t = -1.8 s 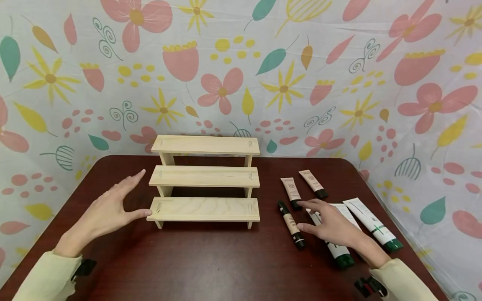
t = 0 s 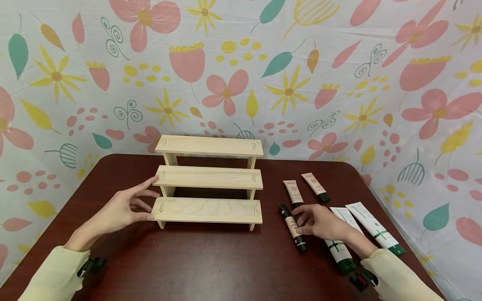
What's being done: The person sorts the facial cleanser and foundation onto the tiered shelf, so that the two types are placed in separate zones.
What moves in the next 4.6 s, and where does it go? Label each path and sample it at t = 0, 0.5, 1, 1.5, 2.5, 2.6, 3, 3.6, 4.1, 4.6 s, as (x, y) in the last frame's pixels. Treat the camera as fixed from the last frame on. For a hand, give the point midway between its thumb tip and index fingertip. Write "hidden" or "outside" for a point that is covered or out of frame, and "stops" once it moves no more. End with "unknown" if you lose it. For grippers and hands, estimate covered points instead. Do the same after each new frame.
black and beige foundation tube: (292, 227) (289, 228) (287, 228) (292, 229) (292, 214) (292, 210) (287, 204) (270, 190) (250, 179) (232, 167)
right hand: (301, 223) (297, 224) (296, 226) (301, 229) (303, 217) (302, 214) (295, 207) (277, 194) (257, 182) (238, 172)

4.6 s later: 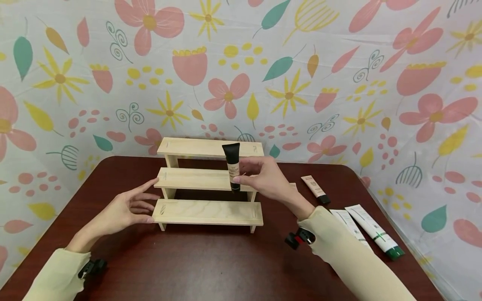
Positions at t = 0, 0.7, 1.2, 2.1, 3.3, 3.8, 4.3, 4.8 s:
black and beige foundation tube: (233, 169) (210, 145) (195, 132) (184, 126) (178, 125) stops
right hand: (240, 174) (216, 150) (203, 135) (191, 128) (186, 128) (185, 129) (185, 129) (193, 131)

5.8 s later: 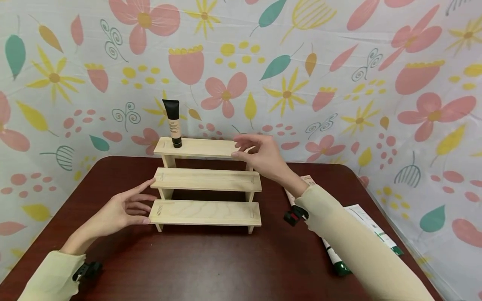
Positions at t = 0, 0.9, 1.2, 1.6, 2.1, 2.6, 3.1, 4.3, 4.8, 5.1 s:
right hand: (240, 147) (296, 162) (304, 170) (309, 183) (310, 191) (306, 194) (304, 194) (297, 196) stops

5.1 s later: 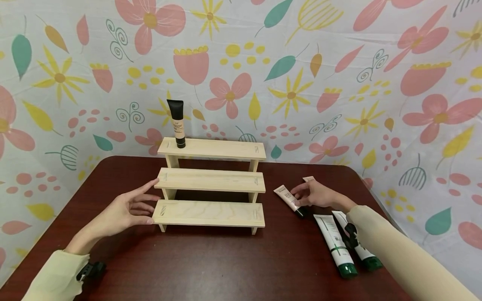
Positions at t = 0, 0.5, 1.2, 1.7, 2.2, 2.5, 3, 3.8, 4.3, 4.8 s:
pink BB cream tube with black cap: (289, 201) (288, 200) (289, 201) (288, 200) (286, 196) (287, 187) (291, 174) (263, 160) (242, 150) (228, 140)
right hand: (301, 198) (300, 199) (298, 201) (297, 200) (296, 195) (297, 189) (299, 175) (272, 162) (251, 152) (236, 141)

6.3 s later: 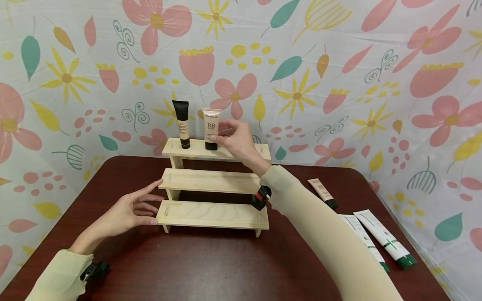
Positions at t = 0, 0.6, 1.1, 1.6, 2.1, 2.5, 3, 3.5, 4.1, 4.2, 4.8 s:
right hand: (220, 132) (220, 134) (221, 135) (223, 135) (238, 138) (261, 142) (287, 146) (305, 156) (320, 168) (323, 172) (333, 187)

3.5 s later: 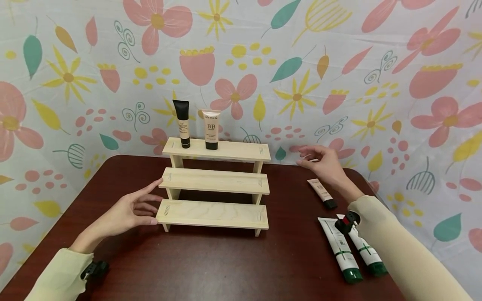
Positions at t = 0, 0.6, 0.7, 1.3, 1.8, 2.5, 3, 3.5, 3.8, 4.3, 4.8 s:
pink BB cream tube with black cap: (322, 193) (322, 193) (322, 193) (322, 193) (321, 192) (321, 193) (312, 195) (310, 196) stops
right hand: (305, 156) (319, 169) (323, 172) (332, 187) (333, 190) (332, 191) (324, 192) (321, 194) stops

